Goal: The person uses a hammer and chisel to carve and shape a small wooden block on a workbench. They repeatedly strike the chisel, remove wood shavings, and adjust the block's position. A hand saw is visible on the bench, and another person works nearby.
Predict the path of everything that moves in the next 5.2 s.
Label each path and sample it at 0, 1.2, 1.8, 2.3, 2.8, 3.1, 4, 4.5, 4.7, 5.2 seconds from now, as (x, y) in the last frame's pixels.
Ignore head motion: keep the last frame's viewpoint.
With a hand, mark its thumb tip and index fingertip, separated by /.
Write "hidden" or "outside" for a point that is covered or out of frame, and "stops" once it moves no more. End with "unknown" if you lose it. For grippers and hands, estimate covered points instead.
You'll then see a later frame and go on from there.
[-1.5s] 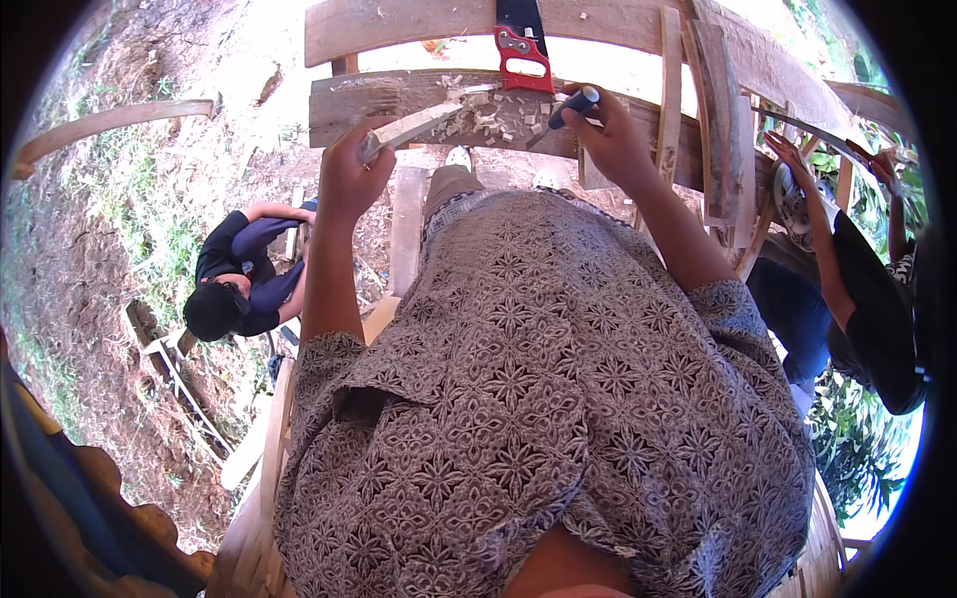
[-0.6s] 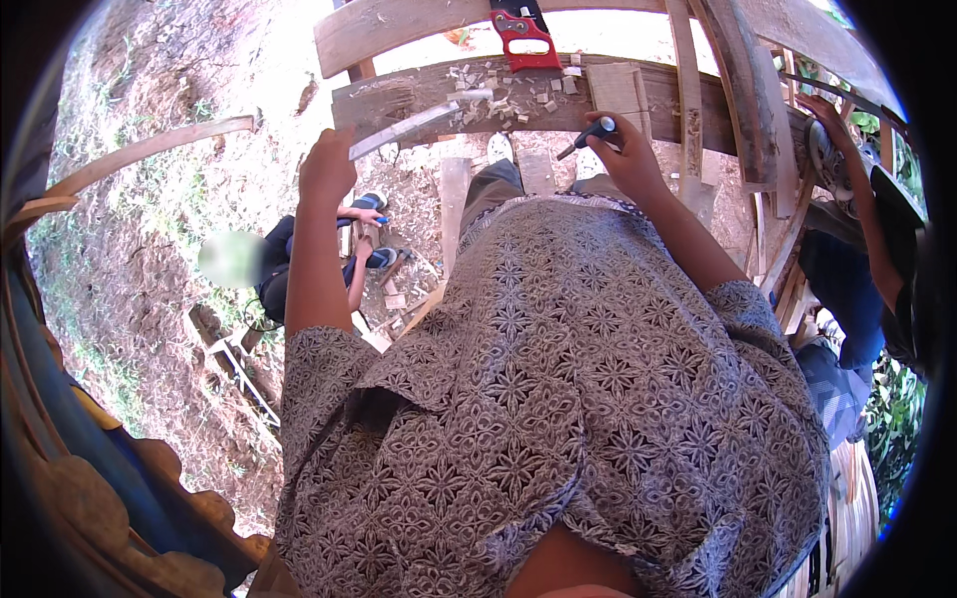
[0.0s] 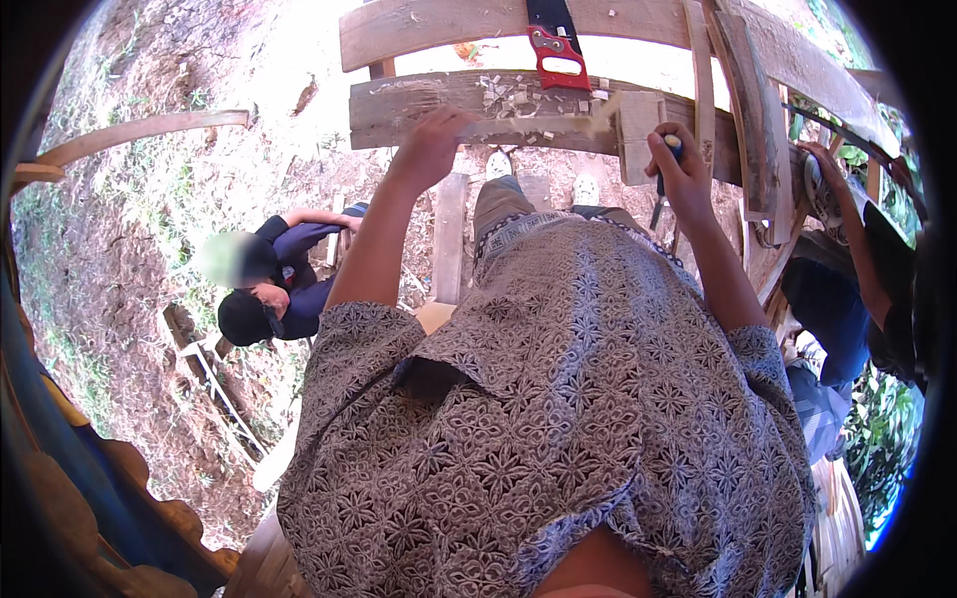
long narrow pale wooden piece: (535, 127) (594, 177) (599, 171) (592, 167) (591, 162) (584, 161) (524, 121) (512, 125) (502, 112) (500, 114)
chisel with dark blue handle: (664, 179) (685, 223) (692, 214) (685, 207) (685, 204) (679, 201) (623, 178) (609, 191) (617, 204) (643, 204)
left hand: (458, 136)/(477, 119) (496, 116)/(459, 99) (481, 125)/(440, 106) (455, 134)/(423, 113) (474, 132)/(439, 114) (475, 128)/(449, 117) (514, 127)/(520, 116) (485, 128)/(492, 118) (474, 121)/(479, 113) (463, 125)/(473, 113)
right hand: (646, 139)/(649, 130) (649, 210)/(655, 215) (655, 202)/(660, 207) (650, 196)/(655, 202) (649, 192)/(653, 199) (640, 188)/(645, 197) (592, 143)/(605, 124) (588, 144)/(603, 130) (597, 155)/(610, 142) (617, 160)/(617, 148)

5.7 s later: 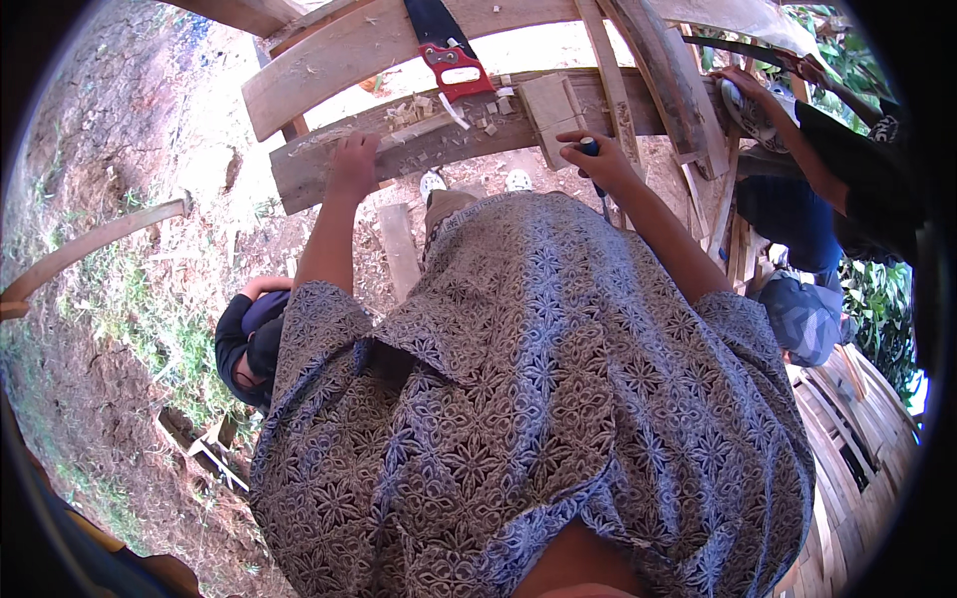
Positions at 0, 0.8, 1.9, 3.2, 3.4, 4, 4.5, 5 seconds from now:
long narrow pale wooden piece: (404, 136) (395, 150) (383, 154) (423, 150) stops
chisel with dark blue handle: (600, 184) (624, 156) (589, 114) (566, 136) (566, 139) (560, 129) stops
thick rectangular wooden mallet block: (553, 117) (553, 117) (553, 117) (553, 117) (553, 117) (553, 117) (556, 106) (709, 159)
left hand: (370, 158)/(376, 143) (465, 144)/(457, 121) (441, 141)/(437, 122) (565, 146)/(560, 131) (566, 145)/(556, 134) stops
right hand: (560, 151)/(557, 141) (617, 109)/(614, 116) (621, 96)/(613, 84) (592, 118)/(583, 133) (586, 127)/(579, 130) (588, 119)/(577, 125) (543, 153)/(576, 106) (666, 171)/(693, 151)

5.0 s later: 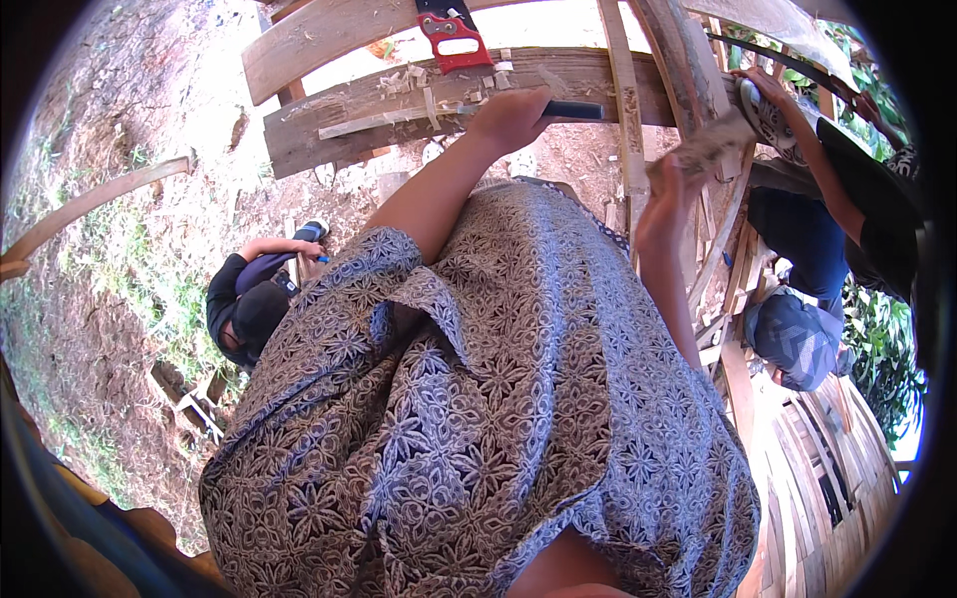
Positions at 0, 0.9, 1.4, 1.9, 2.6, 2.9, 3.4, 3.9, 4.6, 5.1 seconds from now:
chisel with dark blue handle: (546, 109) (552, 101) (548, 100) (547, 101) (524, 104) (516, 106) (570, 99) stops
thick rectangular wooden mallet block: (703, 149) (709, 150) (639, 120) (622, 130) (592, 131) (703, 134) (692, 144) (712, 149) stops
left hand: (551, 115)/(539, 106) (555, 110)/(548, 97) (553, 106)/(544, 97) (550, 105)/(542, 98) (530, 109)/(520, 103) (527, 110)/(518, 100) (584, 111)/(576, 94) (583, 103)/(574, 90) stops
right hand: (651, 155)/(688, 140) (692, 166)/(716, 150) (625, 166)/(670, 128) (624, 156)/(658, 130) (599, 155)/(630, 127) (691, 152)/(705, 138) (688, 168)/(703, 149) (706, 170)/(721, 153) stops

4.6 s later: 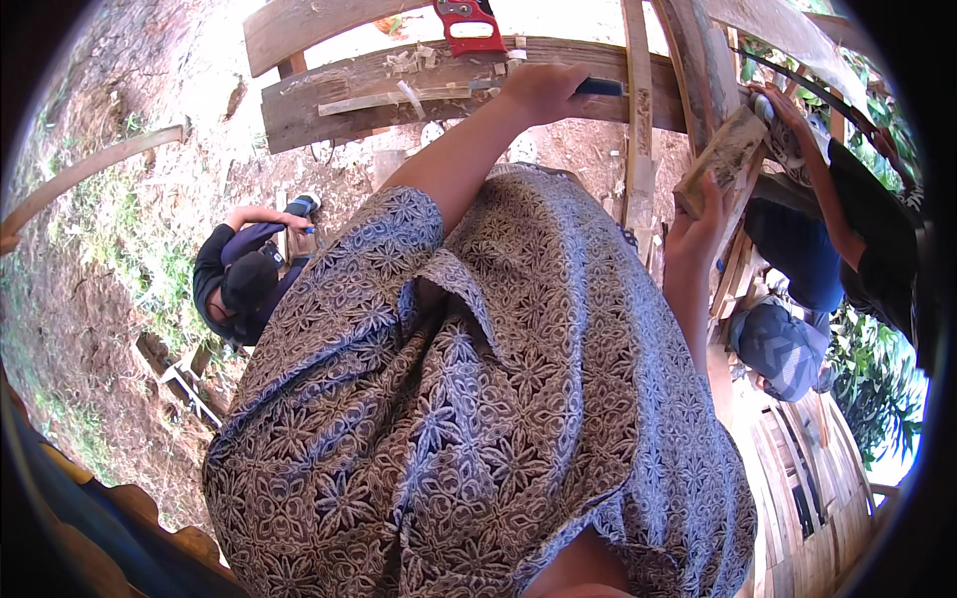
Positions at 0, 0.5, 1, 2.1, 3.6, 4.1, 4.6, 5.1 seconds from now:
chisel with dark blue handle: (565, 87) (568, 85) (567, 85) (579, 112) (573, 97) (575, 101) (605, 120) (549, 100)
thick rectangular wooden mallet block: (721, 160) (718, 161) (708, 149) (668, 151) (712, 164) (740, 170) (664, 163) (634, 130)
left hand: (587, 96)/(575, 83) (588, 93)/(575, 81) (586, 92)/(573, 80) (600, 125)/(593, 110) (591, 112)/(579, 95) (593, 110)/(583, 95) (622, 130)/(611, 119) (561, 106)/(551, 97)
right hand: (706, 177)/(725, 162) (704, 179)/(723, 164) (677, 157)/(700, 141) (661, 170)/(677, 154) (707, 189)/(715, 167) (703, 187)/(737, 168) (673, 189)/(699, 180) (628, 160)/(663, 137)

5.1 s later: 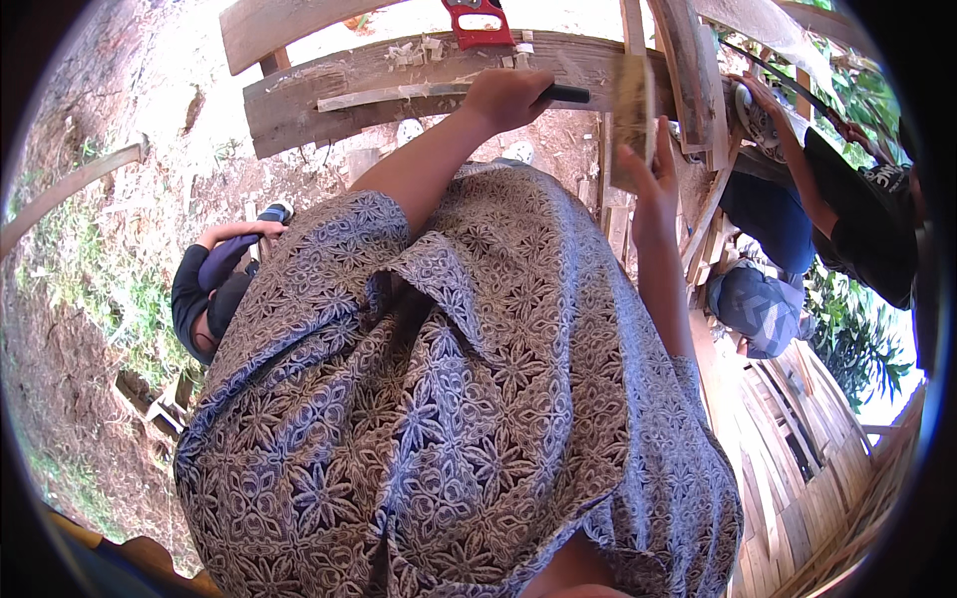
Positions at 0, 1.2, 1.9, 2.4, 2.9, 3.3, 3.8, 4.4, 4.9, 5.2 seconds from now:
chisel with dark blue handle: (538, 91) (558, 89) (588, 137) (552, 118) (551, 123) (479, 95) (453, 74) (540, 135) (569, 88) (581, 83)
thick rectangular wooden mallet block: (631, 120) (729, 132) (679, 128) (655, 148) (686, 154) (653, 160) (635, 168) (650, 172) (656, 171) (681, 166)
left hand: (550, 96)/(540, 88) (572, 93)/(564, 82) (593, 142)/(586, 130) (564, 126)/(562, 115) (562, 131)/(558, 122) (487, 110)/(492, 90) (459, 90)/(462, 65) (562, 148)/(558, 131) (588, 102)/(577, 87) (600, 94)/(587, 80)
right hand: (630, 149)/(656, 124) (704, 145)/(727, 131) (676, 150)/(683, 127) (652, 175)/(657, 154) (679, 181)/(687, 159) (650, 184)/(657, 163) (626, 193)/(642, 175) (663, 201)/(625, 174) (670, 196)/(636, 176) (690, 190)/(661, 164)

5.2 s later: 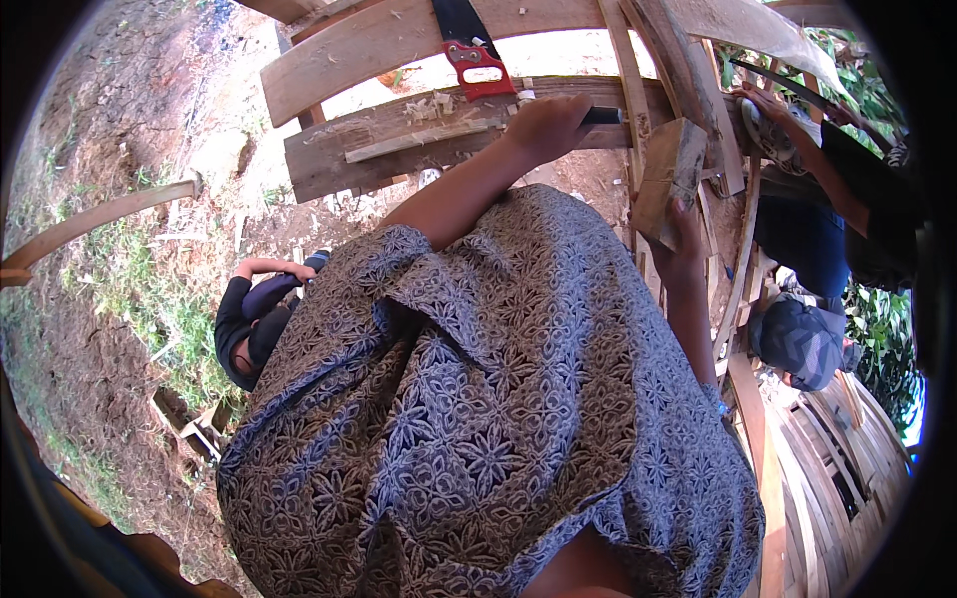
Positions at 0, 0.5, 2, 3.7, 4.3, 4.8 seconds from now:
chisel with dark blue handle: (570, 117) (566, 118) (539, 108) (563, 120) (562, 100) (557, 94)
thick rectangular wooden mallet block: (670, 179) (749, 168) (692, 111) (667, 154) (711, 163) (632, 123)
left hand: (588, 124)/(575, 113) (587, 126)/(574, 115) (563, 114)/(550, 105) (590, 124)/(578, 116) (589, 106)/(580, 95) (583, 98)/(573, 91)
right hand: (679, 201)/(653, 182) (718, 182)/(741, 164) (663, 119)/(692, 104) (668, 163)/(676, 138) (707, 181)/(716, 157) (637, 141)/(662, 103)

